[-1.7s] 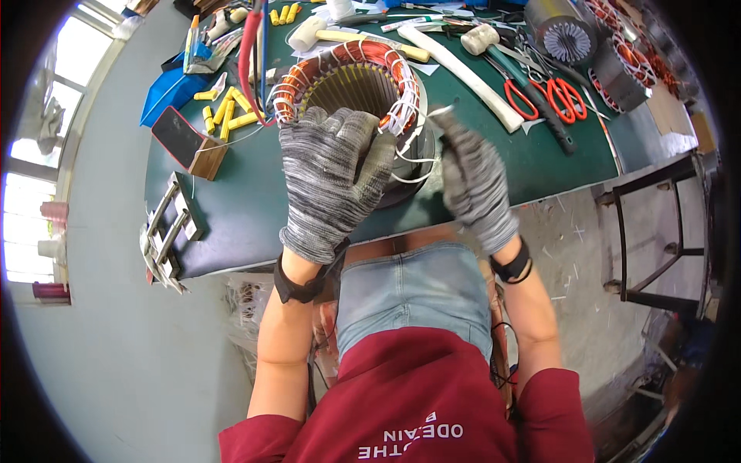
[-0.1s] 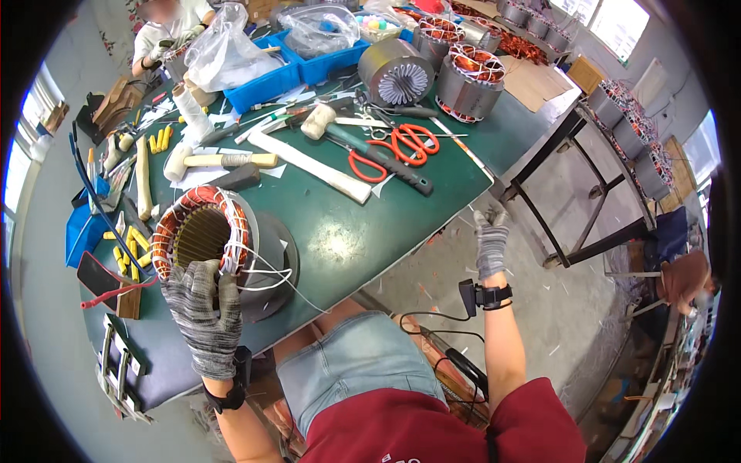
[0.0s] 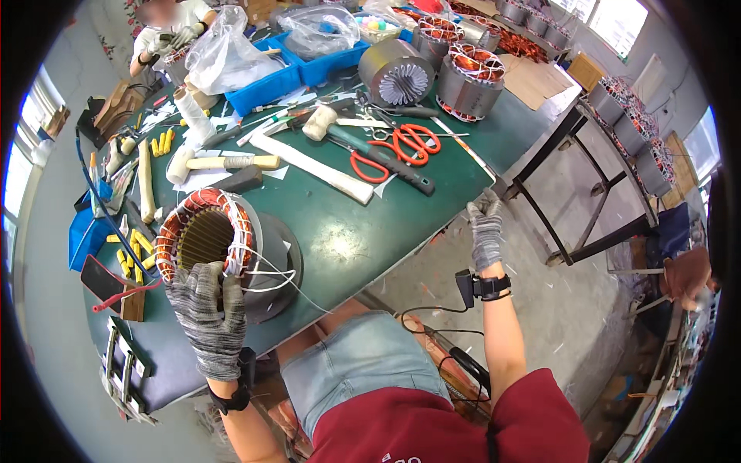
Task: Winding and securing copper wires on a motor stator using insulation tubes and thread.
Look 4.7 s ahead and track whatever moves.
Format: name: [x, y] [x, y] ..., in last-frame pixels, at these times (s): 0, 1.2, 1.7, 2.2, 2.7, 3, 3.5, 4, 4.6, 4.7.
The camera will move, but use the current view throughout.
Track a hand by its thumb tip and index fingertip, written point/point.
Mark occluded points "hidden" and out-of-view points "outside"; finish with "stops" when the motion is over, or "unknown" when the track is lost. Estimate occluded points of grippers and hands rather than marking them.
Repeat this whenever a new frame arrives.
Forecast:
white binding thread: [299, 292] [318, 295] [242, 320] [220, 323] [277, 338] [290, 332] [286, 253] [295, 285] [318, 272] [329, 290]
left hand: [226, 280]/[222, 270] [246, 271]/[235, 261] [259, 265]/[240, 254] [256, 264]/[238, 259] [260, 286]/[244, 262] [264, 282]/[244, 260] [255, 263]/[239, 255] [252, 269]/[236, 257] [254, 284]/[234, 268] [254, 286]/[234, 270]
right hand: [470, 206]/[484, 190] [364, 333]/[358, 314] [284, 251]/[279, 255] [263, 233]/[256, 248] [291, 282]/[292, 289] [289, 272]/[289, 290] [335, 219]/[326, 219] [330, 287]/[330, 268] [403, 238]/[408, 243] [413, 223]/[417, 224]

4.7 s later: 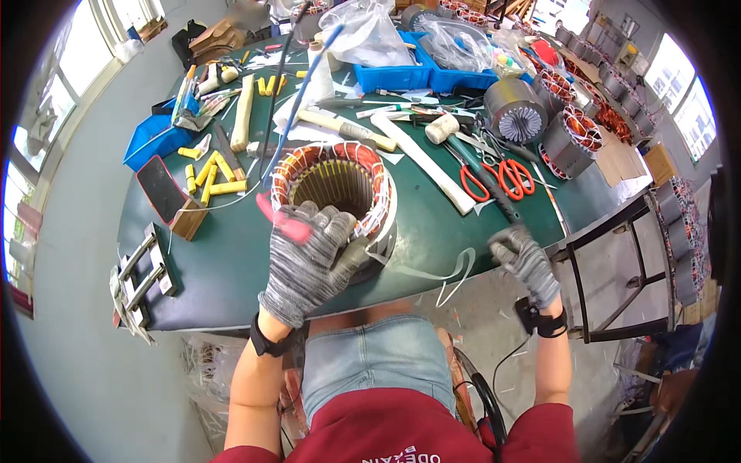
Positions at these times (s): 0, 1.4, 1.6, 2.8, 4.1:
motor stator with copper windings: [333, 199] [338, 193] [343, 200] [316, 205] [328, 200]
white binding thread: [428, 274] [370, 283] [370, 283] hidden [366, 257]
red lighter: hidden [429, 217] [440, 197] [320, 260] [385, 255]
left hand: [358, 247]/[347, 225] [342, 247]/[346, 225] [338, 262]/[324, 234] [357, 275]/[362, 263] [371, 293]/[375, 285]
right hand: [499, 245]/[500, 248] [439, 215]/[439, 211] [444, 213]/[437, 208] [335, 239]/[337, 229] [367, 279]/[387, 237]

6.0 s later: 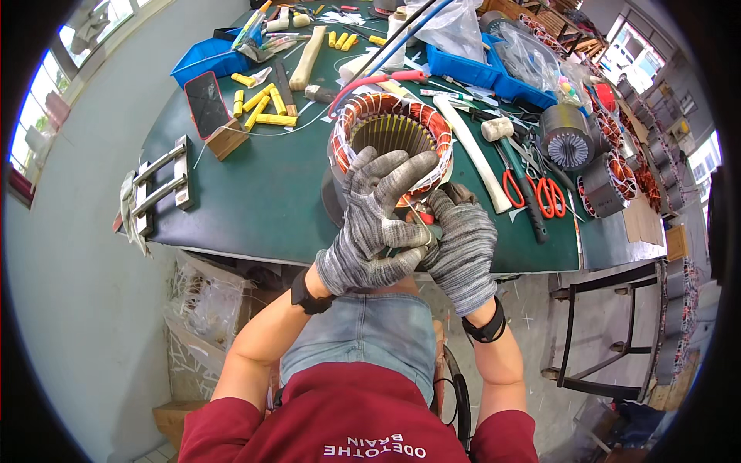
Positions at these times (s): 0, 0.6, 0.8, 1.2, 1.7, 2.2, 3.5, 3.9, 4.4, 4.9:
motor stator with copper windings: [390, 150] [390, 150] [390, 150] [392, 150] [394, 155] [393, 155] [401, 158] [406, 154] [410, 147] [414, 147]
white binding thread: [419, 222] [441, 254] [290, 262] [211, 253] hidden hidden hidden hidden hidden hidden
red lighter: [426, 216] [427, 217] [424, 215] [450, 224] [428, 216] [454, 228] hidden hidden hidden hidden
long white stick: [476, 152] [476, 152] [476, 152] [476, 152] [476, 152] [476, 152] [431, 95] [464, 56] [592, 19] [464, 34]
left hand: [415, 251]/[430, 238] [409, 275]/[422, 261] [217, 217]/[205, 183] [410, 205]/[398, 170] [365, 167]/[385, 158] [319, 167]/[311, 145] [332, 112]/[353, 107] [354, 154]/[350, 121] [343, 139]/[353, 121] [366, 124]/[378, 120]
right hand: [406, 234]/[427, 201] [409, 221]/[428, 203] [410, 218]/[430, 207] [442, 224]/[462, 217] [408, 216]/[434, 204] [459, 225]/[471, 224] [479, 137]/[463, 100] [494, 107]/[477, 72] [602, 134]/[588, 103] [531, 94]/[518, 75]

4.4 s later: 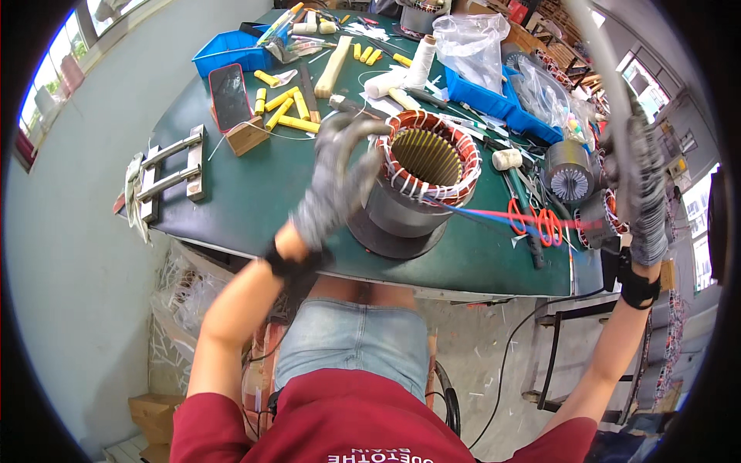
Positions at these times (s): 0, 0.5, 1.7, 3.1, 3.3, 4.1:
motor stator with copper windings: [425, 168] [425, 168] [416, 186] [417, 210] [412, 205] [413, 237]
long white stick: [608, 69] [494, 71] [492, 205] hidden [457, 93] [457, 93]
left hand: [371, 154]/[385, 139] [391, 143]/[402, 139] [270, 230]/[276, 204] [426, 247]/[426, 213] [410, 195]/[411, 175] unknown
right hand: [603, 171]/[592, 142] [545, 132]/[534, 113] [495, 255]/[513, 223] [461, 137]/[433, 145] [466, 155]/[440, 157] [457, 196]/[448, 198]

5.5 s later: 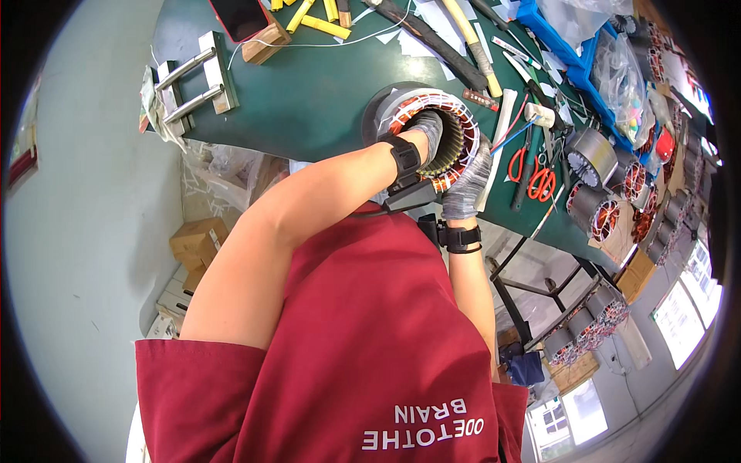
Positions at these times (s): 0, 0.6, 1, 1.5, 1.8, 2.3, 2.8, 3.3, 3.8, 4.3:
left hand: [428, 117]/[441, 104] [439, 116]/[454, 104] [444, 114]/[460, 104] [449, 110]/[467, 102] [457, 115]/[475, 107] [456, 110]/[471, 98] [455, 110]/[471, 97] [443, 108]/[447, 90] [445, 129]/[453, 124] [330, 120]/[333, 92]
right hand: [468, 142]/[466, 131] [479, 141]/[467, 130] [482, 140]/[469, 128] [468, 139]/[468, 127] [471, 138]/[468, 127] [461, 137]/[466, 125] [466, 136]/[467, 124] [454, 137]/[465, 122] [489, 145]/[473, 131] [473, 168]/[464, 162]

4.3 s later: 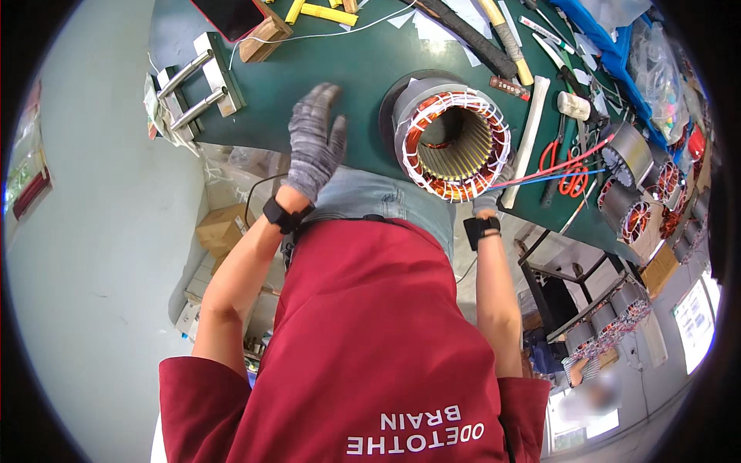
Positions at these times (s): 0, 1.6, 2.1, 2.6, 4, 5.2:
motor stator with copper windings: [452, 139] [433, 124] [434, 138] stops
red-handled scissors: [551, 150] [551, 150] [551, 150] [567, 168] [501, 211] [500, 218]
mallet with green and black handle: [567, 139] [558, 122] [578, 120] stops
left hand: [338, 119]/[337, 89] [417, 88]/[423, 69] [305, 118]/[293, 106] [304, 109]/[283, 99] [306, 125]/[296, 108] unknown
right hand: [499, 154]/[490, 147] [538, 156]/[549, 139] [566, 152]/[578, 136] [561, 176]/[573, 151] [507, 219]/[509, 217] [497, 233]/[506, 217]

